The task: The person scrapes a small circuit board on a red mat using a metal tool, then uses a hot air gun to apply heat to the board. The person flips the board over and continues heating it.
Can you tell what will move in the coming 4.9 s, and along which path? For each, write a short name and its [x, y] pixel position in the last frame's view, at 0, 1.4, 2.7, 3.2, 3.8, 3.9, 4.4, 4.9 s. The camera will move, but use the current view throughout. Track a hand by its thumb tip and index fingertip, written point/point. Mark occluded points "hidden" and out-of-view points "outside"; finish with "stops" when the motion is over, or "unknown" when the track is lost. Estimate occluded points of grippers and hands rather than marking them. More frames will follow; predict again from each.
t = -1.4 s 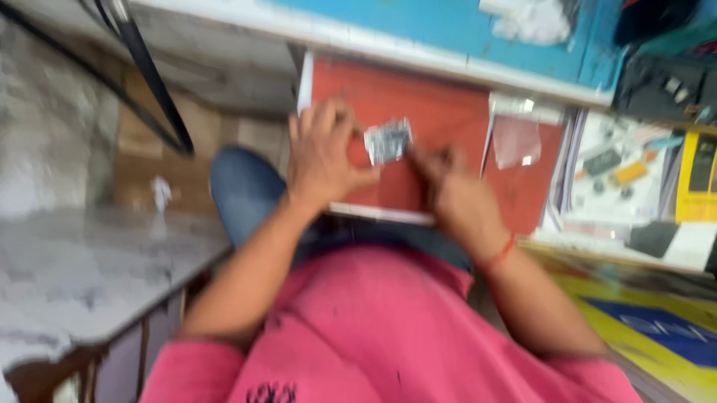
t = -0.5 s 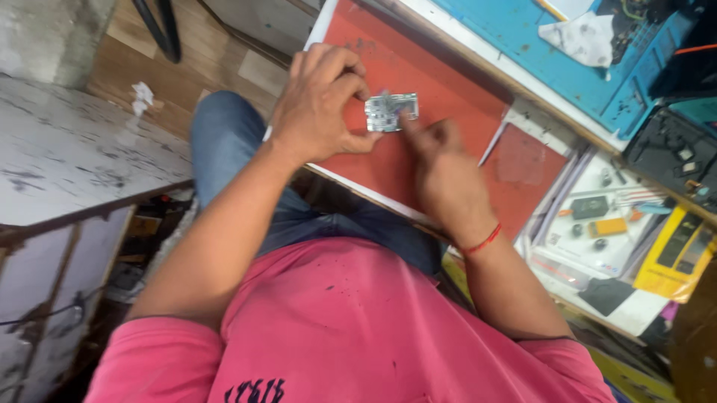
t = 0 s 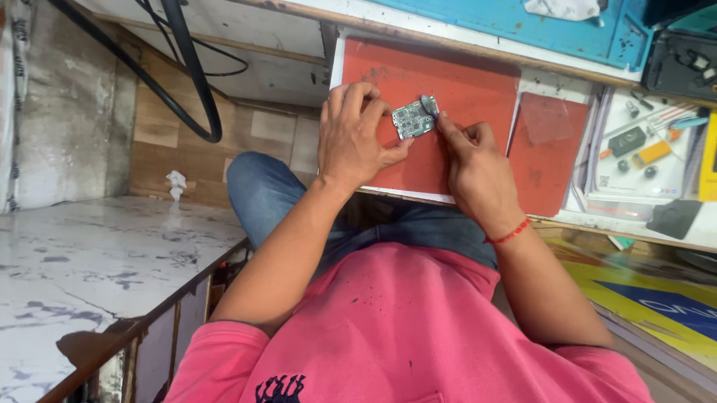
small green circuit board: [413, 119] [424, 118] [417, 133] stops
purple and teal toothbrush: [432, 111] [440, 106] [422, 132] [409, 146] [440, 115] [418, 143] [437, 139] [428, 139]
left hand: [404, 144]/[386, 115] [412, 140]/[394, 113] [406, 160]/[387, 134] [408, 159]/[394, 128] [411, 154]/[393, 127] [410, 156]/[396, 126] [411, 160]/[395, 132] [409, 159]/[395, 132]
right hand: [451, 151]/[441, 124] [468, 148]/[445, 111] [456, 169]/[429, 132] [445, 176]/[416, 140] [466, 161]/[446, 121] [460, 177]/[430, 141] [461, 173]/[441, 134] [461, 175]/[436, 137]

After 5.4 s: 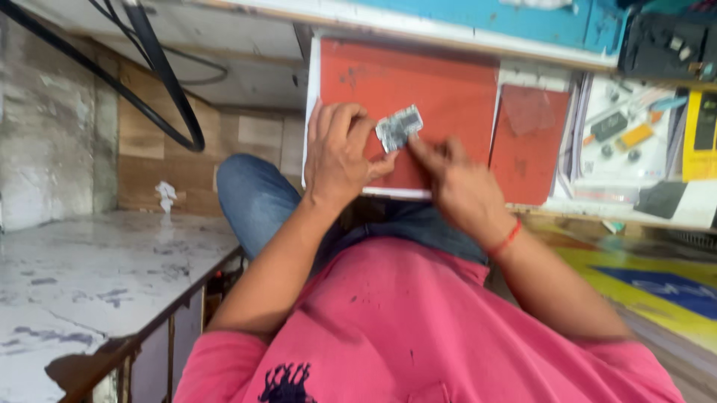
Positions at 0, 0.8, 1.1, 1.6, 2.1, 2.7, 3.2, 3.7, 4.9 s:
purple and teal toothbrush: [407, 135] [416, 128] [413, 127] [393, 141] [403, 128] [407, 116] [400, 126] [386, 141] [392, 139]
right hand: [445, 173]/[416, 134] [444, 160]/[421, 125] [442, 162]/[420, 126] [427, 170]/[399, 137] [438, 157]/[409, 126] [438, 156]/[414, 122] [438, 157]/[408, 125] [424, 169]/[396, 137] [433, 167]/[402, 138]

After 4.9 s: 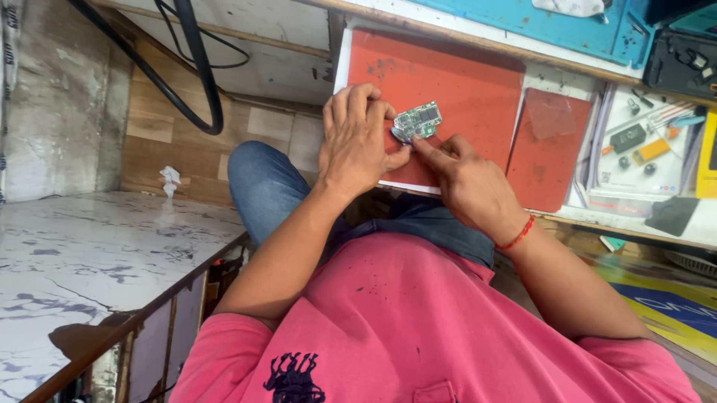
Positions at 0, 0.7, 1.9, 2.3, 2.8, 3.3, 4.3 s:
purple and teal toothbrush: [408, 135] [415, 137] [400, 132] [414, 110] [426, 106] [422, 113] [417, 121]
left hand: [404, 152]/[388, 115] [403, 148]/[391, 114] [399, 144]/[383, 115] [400, 146]/[383, 108] [404, 141]/[390, 112] stops
right hand: [447, 167]/[418, 135] [449, 166]/[419, 134] [436, 158]/[408, 126] [446, 153]/[422, 116] [454, 146]/[433, 111] [454, 150]/[432, 116] [452, 151]/[422, 119]

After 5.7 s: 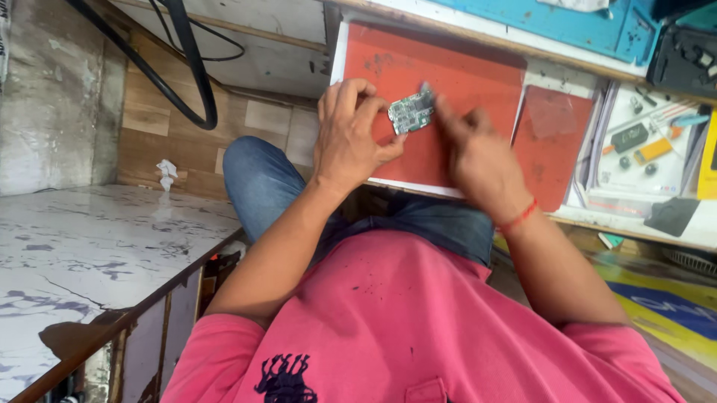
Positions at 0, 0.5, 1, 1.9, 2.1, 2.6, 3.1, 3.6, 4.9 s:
purple and teal toothbrush: [431, 95] [400, 106] [405, 129] [423, 122] [427, 121] [403, 125] [404, 124] [406, 124] [427, 112]
right hand: [458, 143]/[438, 102] [436, 157]/[412, 112] [432, 156]/[407, 122] [453, 160]/[432, 122] [454, 158]/[436, 119] [430, 158]/[412, 123] [437, 155]/[411, 122] [435, 153]/[412, 122] [446, 145]/[429, 111]

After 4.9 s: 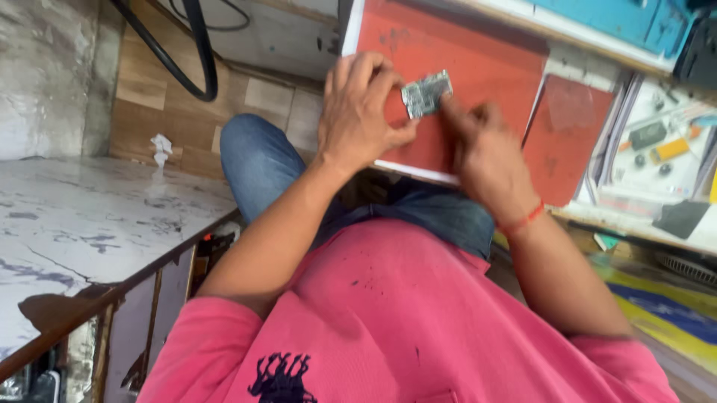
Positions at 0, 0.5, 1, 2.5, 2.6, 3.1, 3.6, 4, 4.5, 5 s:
purple and teal toothbrush: [440, 96] [434, 101] [440, 88] [437, 90] [421, 99] [517, 83] [526, 103] [521, 108] stops
black hot air gun with hose: hidden hidden hidden hidden hidden hidden outside [408, 112] [317, 108] [340, 128]
left hand: [410, 123]/[398, 84] [409, 121]/[396, 87] [410, 123]/[398, 90] [411, 126]/[401, 79] [410, 124]/[403, 78] [332, 17]/outside outside [351, 159]/[324, 147] [349, 90]/[357, 78] [379, 113]/[377, 98]
right hand: [458, 133]/[443, 95] [460, 139]/[440, 101] [466, 132]/[446, 93] [457, 136]/[442, 94] [451, 145]/[433, 102] [519, 109]/[537, 78] [508, 128]/[546, 96] [438, 102]/[459, 90] [432, 117]/[458, 70] [454, 113]/[458, 77]

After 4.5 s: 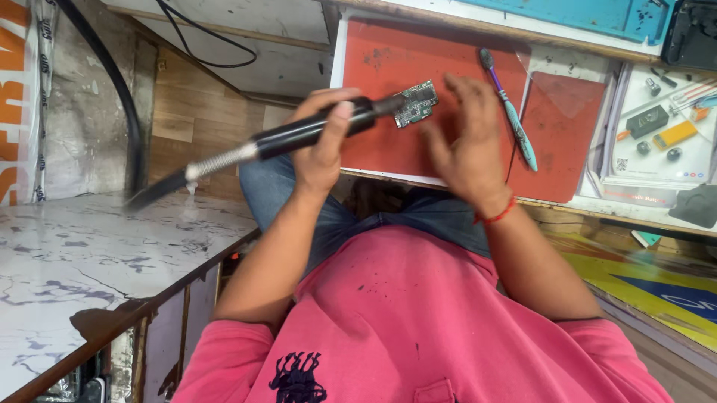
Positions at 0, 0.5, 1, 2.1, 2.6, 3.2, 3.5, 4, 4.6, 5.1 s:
black hot air gun with hose: [316, 129] [338, 144] [334, 142] [338, 141] [326, 150] [329, 143] [328, 139] [330, 143] [318, 136] [315, 133]
left hand: [343, 109]/[351, 97] [371, 128]/[369, 114] [364, 121]/[360, 104] [369, 117]/[361, 105] [360, 125]/[353, 114] [357, 121]/[347, 107] [360, 111]/[346, 100] [366, 116]/[353, 102] [343, 105]/[338, 98] [342, 107]/[339, 103]
right hand: [428, 126]/[446, 80] [450, 120]/[450, 86] [451, 123]/[449, 88] [439, 103]/[423, 72] [442, 115]/[436, 84] [439, 104]/[435, 78] [440, 102]/[434, 73] [441, 100]/[436, 72] [450, 93]/[443, 65] [439, 106]/[428, 71]

